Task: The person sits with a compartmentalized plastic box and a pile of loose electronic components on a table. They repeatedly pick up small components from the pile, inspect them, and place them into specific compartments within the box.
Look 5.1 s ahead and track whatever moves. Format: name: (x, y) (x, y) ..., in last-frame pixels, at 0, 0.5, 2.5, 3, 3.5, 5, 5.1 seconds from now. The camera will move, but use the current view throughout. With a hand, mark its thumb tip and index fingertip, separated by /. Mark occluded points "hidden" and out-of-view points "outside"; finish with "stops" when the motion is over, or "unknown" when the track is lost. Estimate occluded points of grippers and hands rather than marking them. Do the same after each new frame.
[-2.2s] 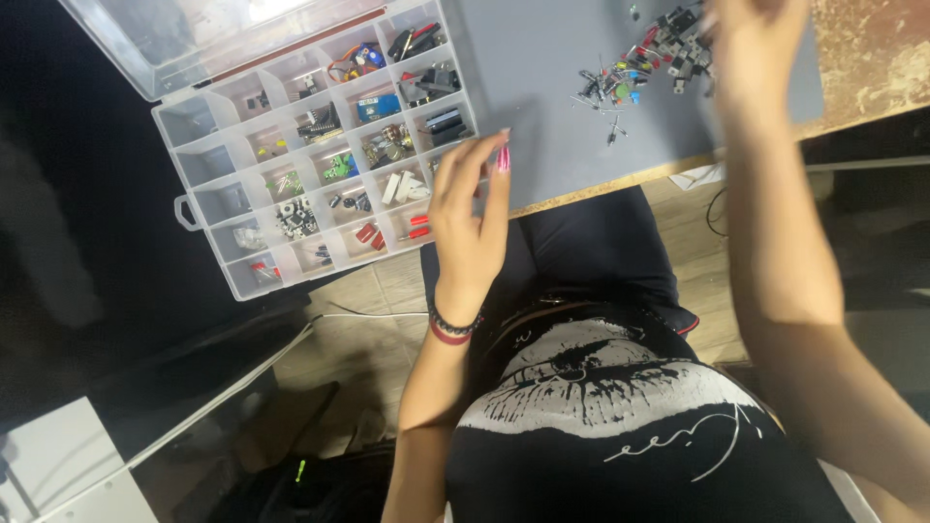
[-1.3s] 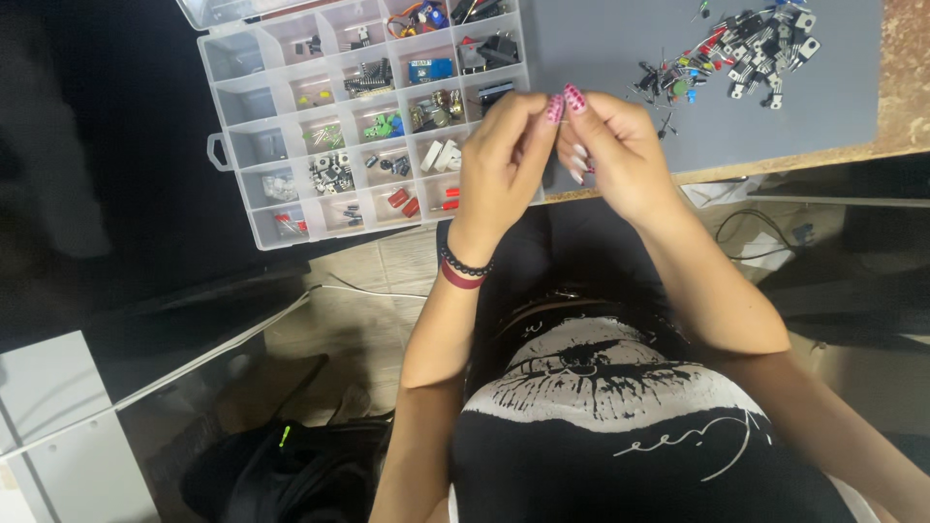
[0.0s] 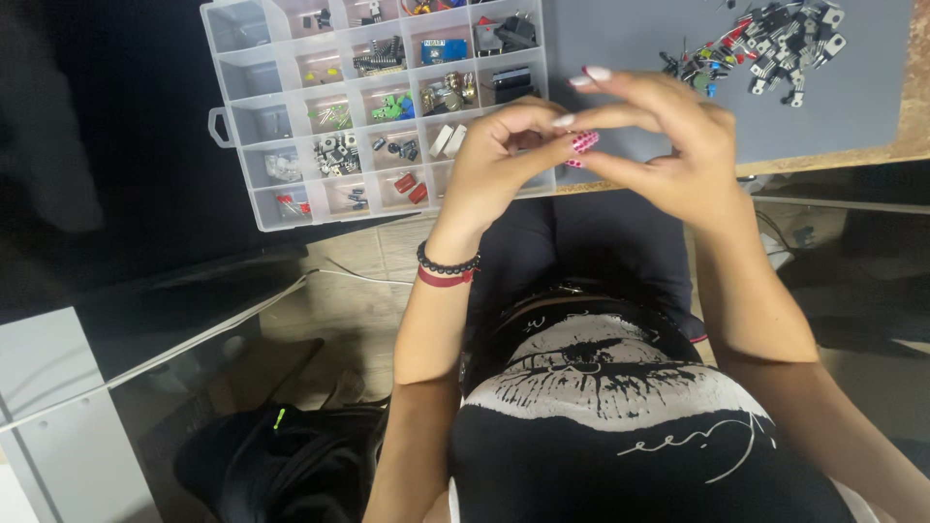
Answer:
left hand: (575, 143)/(574, 132) (572, 157)/(565, 146) (354, 133)/(355, 129) (391, 129)/(392, 125) (472, 113)/(478, 91) (525, 99)/(530, 111) (534, 105)/(535, 113)
right hand: (569, 160)/(601, 75) (563, 151)/(585, 127) unknown

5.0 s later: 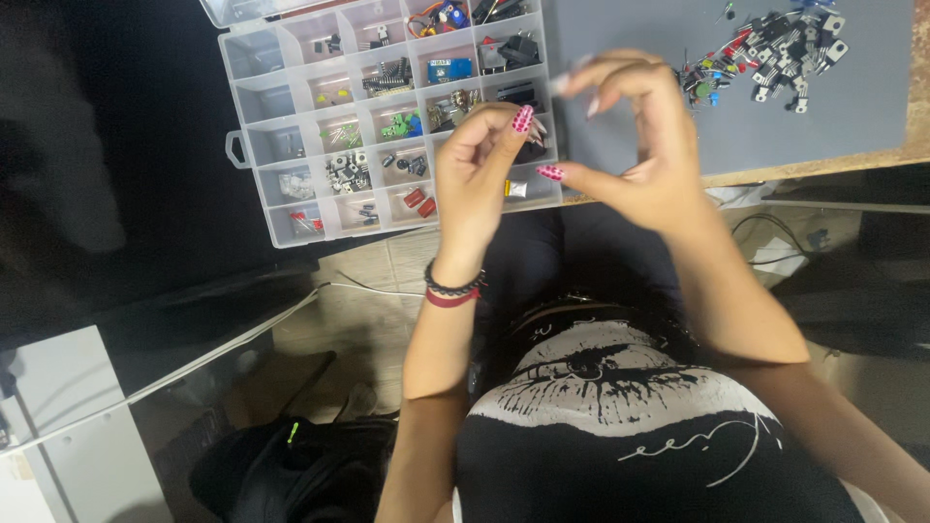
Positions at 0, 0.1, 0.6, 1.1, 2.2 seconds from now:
small component with wire leads: (535, 131) (541, 142) (551, 155) (547, 157) hidden
left hand: (526, 123)/(531, 133) (535, 128)/(536, 136) (547, 147)/(547, 139) (548, 166)/(536, 163) (413, 170)/(412, 167)
right hand: (549, 162)/(598, 115) (556, 169)/(598, 106) (549, 167)/(579, 119) (540, 169)/(568, 150) (464, 195)/(486, 159)

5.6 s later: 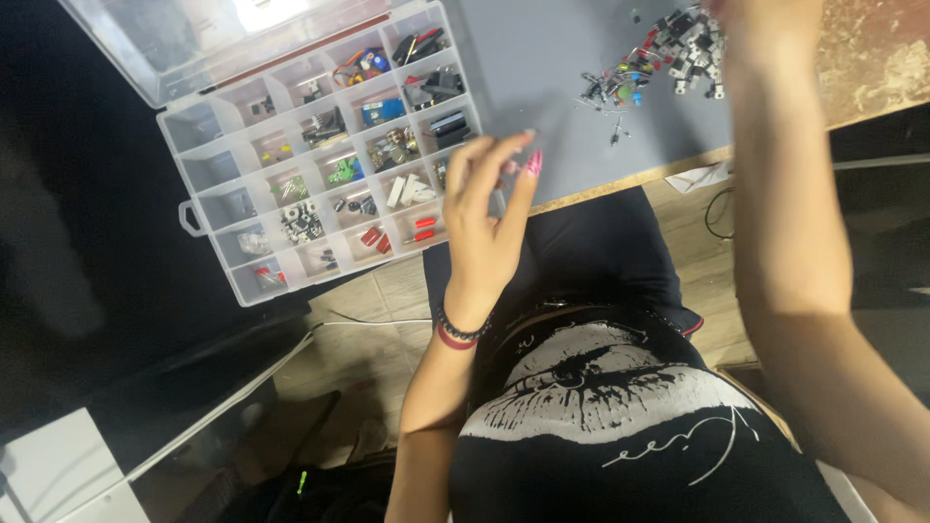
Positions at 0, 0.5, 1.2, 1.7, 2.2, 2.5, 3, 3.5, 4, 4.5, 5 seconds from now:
small component with wire leads: hidden (503, 129) (512, 145) (483, 154) (514, 120) (494, 161) (490, 179) (487, 178) hidden hidden hidden
left hand: (530, 170)/(531, 143) (487, 147)/(489, 137) (473, 152)/(484, 134) (462, 147)/(473, 159) (506, 161)/(507, 131) (489, 163)/(480, 158) (500, 185)/(497, 166) (496, 183)/(492, 175) (489, 193)/(501, 178) (464, 208)/(477, 197) (425, 218)/(433, 196)

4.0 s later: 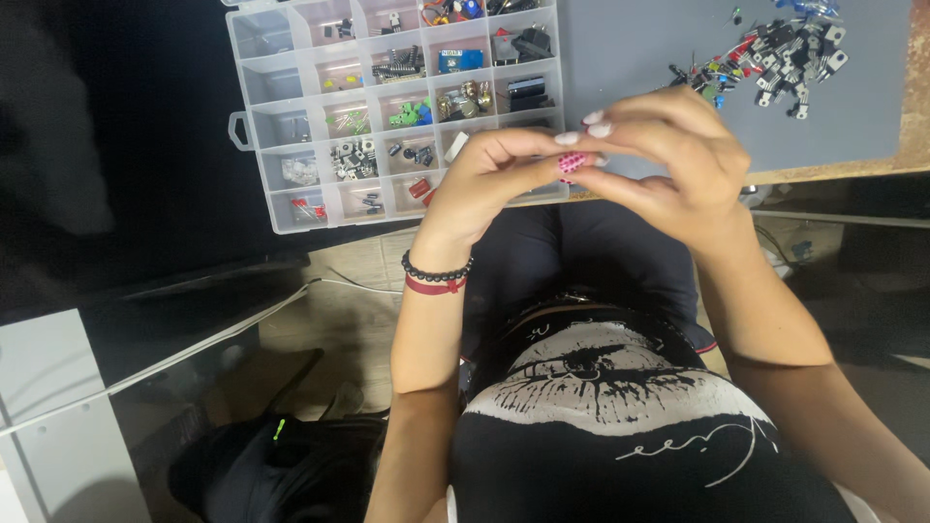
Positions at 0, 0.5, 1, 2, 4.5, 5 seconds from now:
left hand: (568, 163)/(583, 152) (544, 172)/(559, 165) (497, 177)/(509, 156) (441, 183)/(437, 175) (607, 136)/(613, 128) (580, 117)/(587, 102)
right hand: (567, 170)/(597, 129) (539, 177)/(559, 141) (492, 175)/(504, 145) (447, 182)/(450, 165) (799, 1)/outside (589, 94)/(598, 146)

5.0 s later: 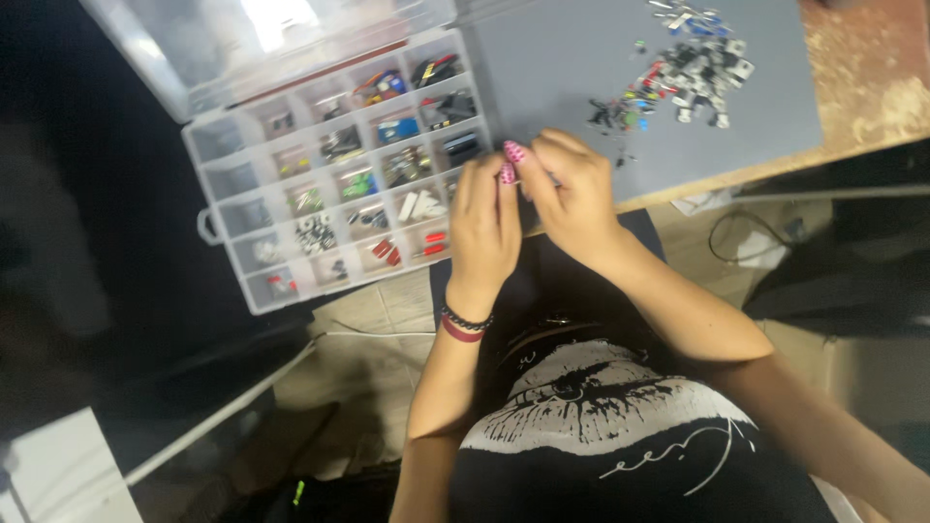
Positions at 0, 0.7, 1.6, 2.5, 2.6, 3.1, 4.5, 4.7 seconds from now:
small component with wire leads: hidden (474, 166) (499, 149) (467, 195) (468, 196) hidden hidden hidden
left hand: (509, 172)/(514, 157) (453, 163)/(478, 183) (493, 173)/(497, 154) (465, 197)/(487, 182) (465, 203)/(487, 186) (478, 213)/(452, 217) (240, 220)/(239, 211) (254, 202)/(246, 206)
right hand: (513, 151)/(534, 193) (489, 166)/(487, 141) (506, 158)/(506, 194) (458, 202)/(466, 150) (458, 204)/(466, 150) (446, 218)/(441, 186) (425, 205)/(429, 193) (463, 198)/(466, 185)

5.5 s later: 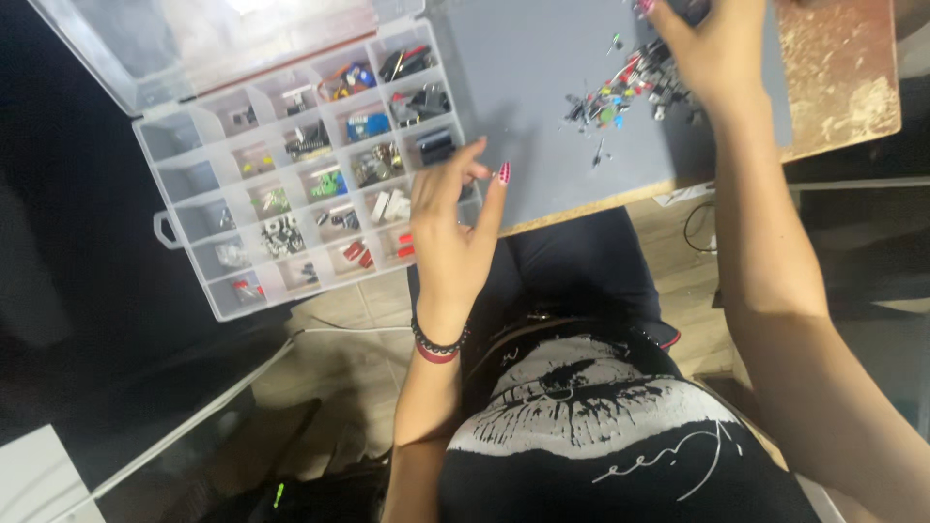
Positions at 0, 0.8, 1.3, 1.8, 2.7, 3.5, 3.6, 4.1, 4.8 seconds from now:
small component with wire leads: hidden hidden hidden hidden (457, 164) (427, 180) (424, 186) (422, 202) hidden
left hand: (495, 178)/(485, 149) (493, 184)/(494, 166) (494, 184)/(493, 169) (484, 176)/(487, 159) (441, 167)/(457, 202) (430, 183)/(407, 159) (436, 186)/(410, 155) (430, 204)/(409, 153) (417, 212)/(378, 170)
right hand: outside/(687, 1) (657, 8)/(668, 4) (651, 15)/(668, 2) unknown

